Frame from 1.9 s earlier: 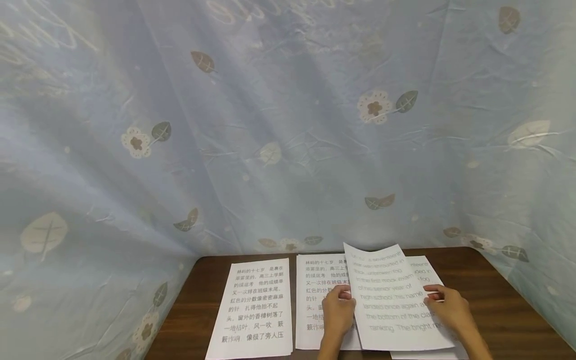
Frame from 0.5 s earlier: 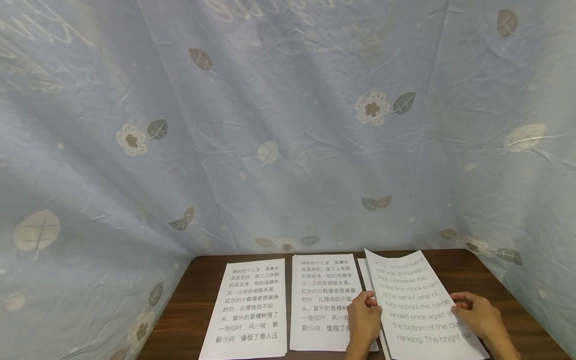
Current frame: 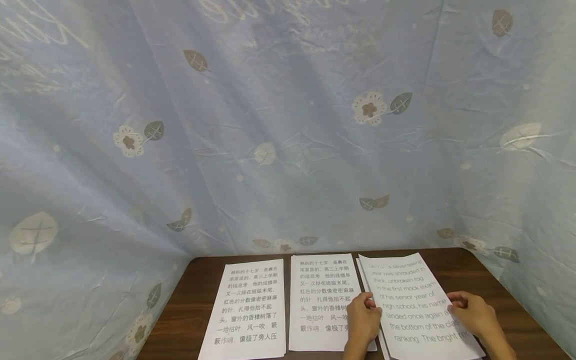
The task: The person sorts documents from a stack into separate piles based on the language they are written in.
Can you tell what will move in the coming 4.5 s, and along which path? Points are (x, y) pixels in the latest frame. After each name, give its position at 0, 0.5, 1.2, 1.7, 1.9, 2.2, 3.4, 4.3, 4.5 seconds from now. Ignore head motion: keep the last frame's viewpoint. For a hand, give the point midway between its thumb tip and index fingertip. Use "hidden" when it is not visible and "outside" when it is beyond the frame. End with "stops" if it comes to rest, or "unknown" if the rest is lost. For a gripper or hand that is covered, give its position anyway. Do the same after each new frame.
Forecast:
left hand: (376, 301) (365, 294) (345, 297) (324, 294) (314, 292) (301, 291) (292, 294) stops
right hand: (447, 301) (443, 297) (403, 294) (379, 291) (370, 290) (359, 289) (360, 295) (357, 292) (357, 291)

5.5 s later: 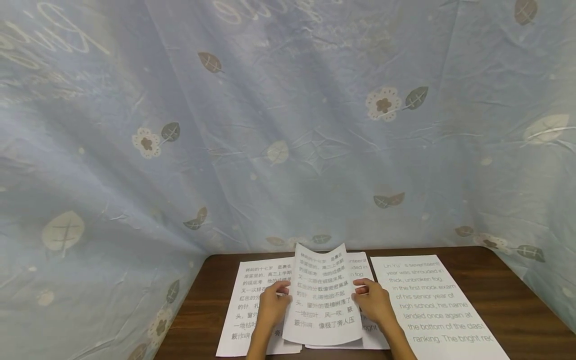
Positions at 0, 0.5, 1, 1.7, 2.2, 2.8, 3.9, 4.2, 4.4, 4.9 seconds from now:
white sheet with Chinese text: (322, 293) (302, 293) (284, 296) (264, 300) stops
left hand: (289, 288) (270, 291) (251, 294) (231, 299) (228, 299) (229, 301) (249, 295) (270, 293) (279, 292) (296, 288)
right hand: (353, 289) (333, 288) (315, 291) (293, 296) (292, 296) (292, 297) (306, 296) (319, 294) (329, 293) (353, 291)

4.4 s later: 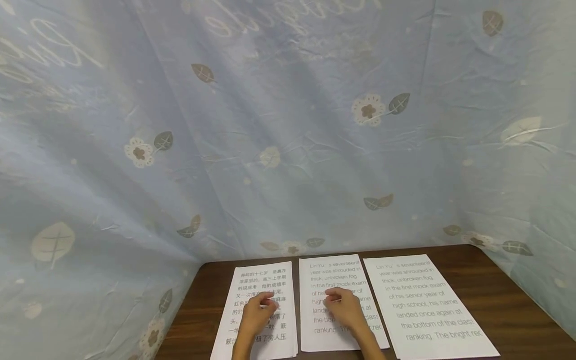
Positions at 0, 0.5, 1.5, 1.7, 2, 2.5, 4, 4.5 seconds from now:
left hand: (275, 298) (291, 292) (303, 292) stops
right hand: (324, 296) (348, 293) (373, 291) (373, 293) (371, 295) stops

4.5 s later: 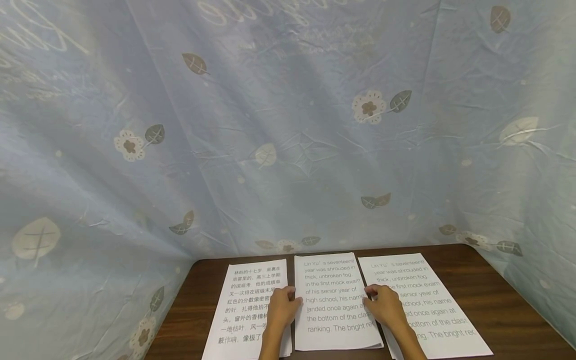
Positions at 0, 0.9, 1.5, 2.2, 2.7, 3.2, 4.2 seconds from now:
white sheet with English text: (332, 297) (332, 296) (331, 291) (340, 292) (364, 294) (392, 297) (419, 299)
left hand: (297, 292) (297, 289) (294, 286) (302, 287) (325, 287) (352, 288) (378, 291)
right hand: (363, 294) (362, 289) (364, 289) (373, 287) (396, 288) (426, 292) (449, 293)

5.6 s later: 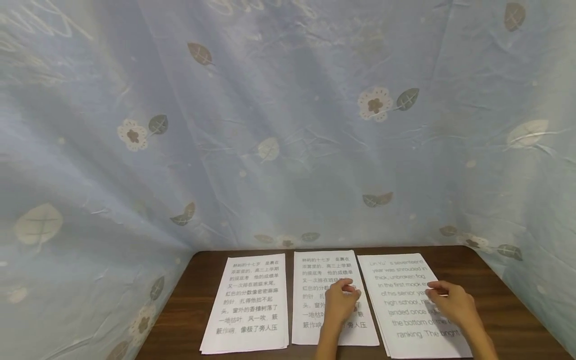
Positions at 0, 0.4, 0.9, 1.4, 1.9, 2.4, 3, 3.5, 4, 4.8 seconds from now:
white sheet with Chinese text: (330, 294) (330, 294) (330, 294) (330, 294) (330, 294) (330, 294) (330, 293) (330, 293) (329, 292) (312, 291)
left hand: (355, 285) (330, 281) (308, 281) (295, 281) (294, 283) (295, 287) (296, 288) (297, 284) (297, 283) (280, 280)
right hand: (425, 285) (393, 283) (365, 281) (361, 282) (363, 286) (361, 289) (360, 289) (359, 285) (358, 283) (342, 283)

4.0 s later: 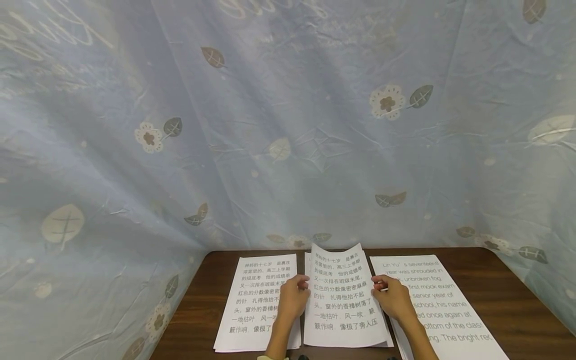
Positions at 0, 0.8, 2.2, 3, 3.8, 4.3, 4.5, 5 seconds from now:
white sheet with Chinese text: (341, 293) (324, 292) (269, 297) (264, 297) stops
left hand: (309, 283) (292, 281) (236, 288) (231, 289) (229, 292) (241, 286) (250, 284) (272, 281)
right hand: (371, 284) (354, 284) (301, 293) (295, 294) (297, 296) (310, 291) (320, 290) (344, 287)

